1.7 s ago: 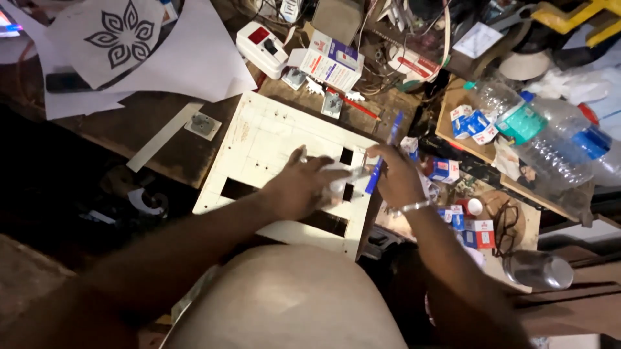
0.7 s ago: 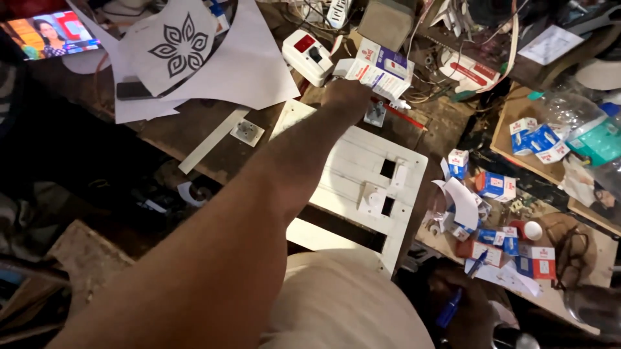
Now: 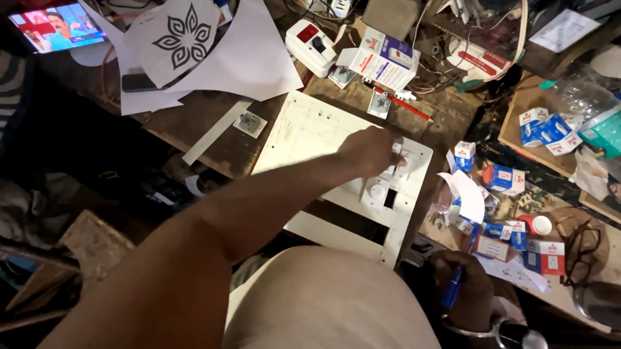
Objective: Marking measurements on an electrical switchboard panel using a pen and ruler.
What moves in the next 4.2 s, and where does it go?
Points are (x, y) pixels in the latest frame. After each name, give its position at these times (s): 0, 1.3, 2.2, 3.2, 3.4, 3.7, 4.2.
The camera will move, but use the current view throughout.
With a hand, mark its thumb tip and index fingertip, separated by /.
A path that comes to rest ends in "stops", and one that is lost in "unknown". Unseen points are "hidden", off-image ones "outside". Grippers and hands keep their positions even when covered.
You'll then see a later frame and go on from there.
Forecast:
blue ballpoint pen: (458, 271) (428, 163) (420, 155) stops
left hand: (405, 166)/(398, 147) (377, 165)/(390, 137) (379, 170)/(404, 159) (378, 166)/(403, 164) stops
right hand: (437, 263)/(444, 256) (404, 178)/(415, 158) (393, 175)/(407, 155) stops

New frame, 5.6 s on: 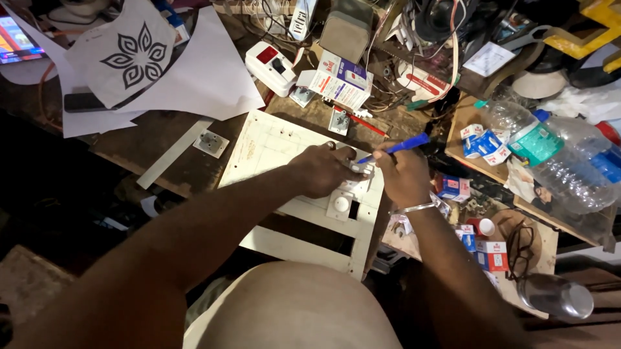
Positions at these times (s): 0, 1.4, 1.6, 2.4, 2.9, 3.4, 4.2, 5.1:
blue ballpoint pen: (393, 149) (404, 154) (402, 155) (393, 153) (390, 176) (378, 175) (398, 182) (414, 201)
right hand: (376, 152)/(378, 150) (389, 157)/(391, 154) (386, 157)/(389, 155) (380, 159)/(381, 157) (370, 178)/(372, 177) (362, 179)/(365, 175) (381, 184)/(382, 181) (394, 197)/(393, 188)

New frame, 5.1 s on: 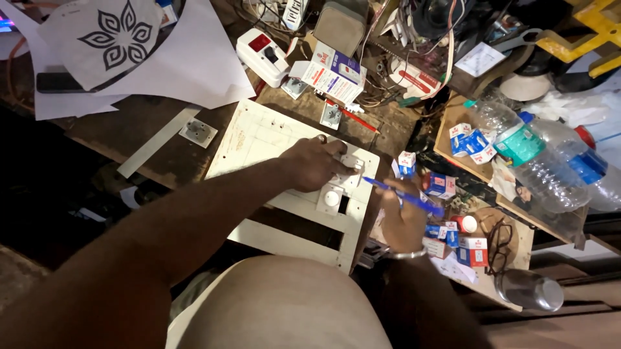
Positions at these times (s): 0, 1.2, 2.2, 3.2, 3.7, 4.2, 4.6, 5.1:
blue ballpoint pen: (403, 196) (365, 236) (367, 242) stops
white fan regulator with round knob: (330, 199) (330, 199) (330, 199) (330, 199) (330, 197) (313, 132) (177, 66) (167, 67)
white rocker switch: (356, 170) (359, 169) (303, 226) stops
white rocker switch: (346, 163) hidden (294, 227) stops
left hand: (334, 174)/(356, 176) (350, 189)/(362, 175) (293, 242)/(310, 222) (325, 228)/(343, 200) (324, 206)/(334, 201) (303, 134)/(312, 122) (165, 78)/(161, 66) (203, 143)/(193, 123)
right hand: (383, 192)/(382, 183) (349, 239)/(357, 222) (352, 244)/(361, 227) stops

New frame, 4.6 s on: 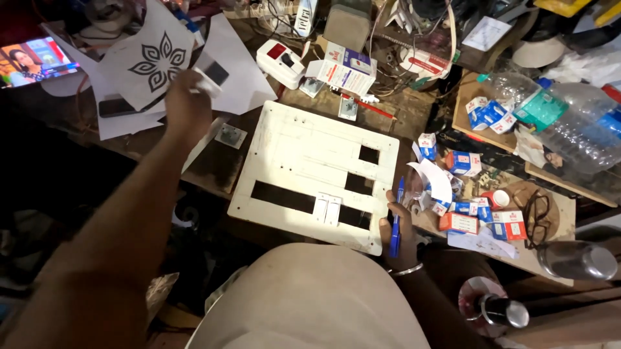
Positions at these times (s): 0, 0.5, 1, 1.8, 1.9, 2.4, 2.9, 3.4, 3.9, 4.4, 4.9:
blue ballpoint pen: (398, 217) (398, 218) (375, 202) (367, 216) (366, 218) (395, 213) (388, 220) (389, 220) (391, 219) (392, 222) (392, 224)
white rocker switch: (333, 210) (333, 210) (333, 210) (333, 210) (329, 207) (343, 208) (345, 215) stops
white rocker switch: (320, 207) (320, 207) (320, 207) (317, 203) (317, 205) (333, 206) stops
white five-pin socket: (231, 136) (229, 135) (334, 185) (356, 211) (356, 213) (362, 220) stops
white five-pin socket: (348, 109) (348, 109) (348, 109) (348, 109) (348, 109) (348, 109) (348, 109) (340, 102) (333, 96) (312, 205) (317, 208)
left hand: (202, 89)/(198, 79) (238, 142)/(227, 126) (340, 199)/(337, 176) (316, 207)/(312, 186) (314, 215)/(315, 193) (332, 222)/(336, 197) (335, 108)/(337, 101) (349, 120)/(341, 106) (331, 85)/(328, 87) (319, 214)/(317, 202) (314, 214)/(313, 187)
right hand: (382, 222)/(391, 205) (383, 221)/(391, 205) (351, 222)/(363, 184) (358, 234)/(359, 210) (357, 236)/(356, 214) (372, 219)/(382, 200) (369, 221)/(383, 202) (368, 225)/(384, 201) (371, 224)/(385, 202) (372, 229)/(385, 206) (370, 231)/(385, 208)

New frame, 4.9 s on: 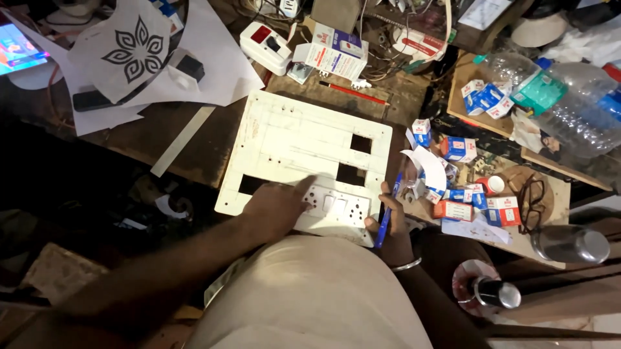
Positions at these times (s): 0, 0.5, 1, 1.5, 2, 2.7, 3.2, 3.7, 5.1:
white rocker switch: (361, 84) (361, 84) (354, 99) (347, 113) (340, 126) (294, 194) stops
red pencil: (356, 94) (356, 94) (356, 94) (381, 99) (362, 99) stops
left hand: (310, 206)/(308, 179) (331, 146)/(329, 129) (351, 108)/(366, 73) (369, 96)/(362, 88) (352, 132)/(338, 118) (305, 172)/(297, 153) (332, 92)/(324, 69) (335, 86)/(334, 83) (295, 109)/(284, 90)

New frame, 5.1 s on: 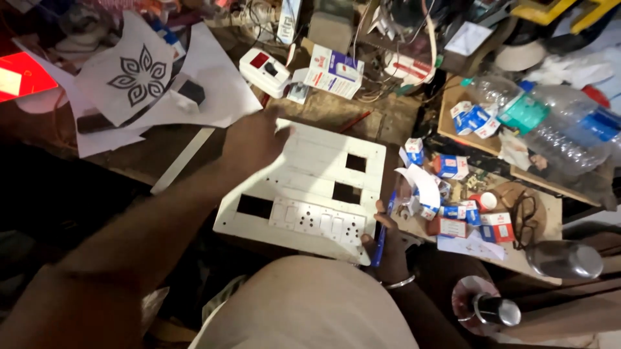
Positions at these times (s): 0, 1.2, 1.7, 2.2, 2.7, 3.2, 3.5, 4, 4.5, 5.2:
white five-pin socket: (298, 93) (298, 93) (298, 93) (298, 93) (298, 93) (298, 93) (298, 93) (291, 95) (284, 96) (238, 213)
white rocker switch: hidden (315, 69) (320, 68) (326, 67) (255, 192) (263, 209) stops
white and purple carton: (335, 73) (370, 118) stops
left hand: (291, 131)/(281, 112) (331, 112)/(339, 107) (317, 79)/(323, 64) (326, 77)/(317, 53) (260, 197)/(250, 184) (262, 221)/(268, 192) (283, 161)/(284, 136) (305, 103)/(302, 92) (287, 107)/(287, 88) (240, 226)/(239, 205)

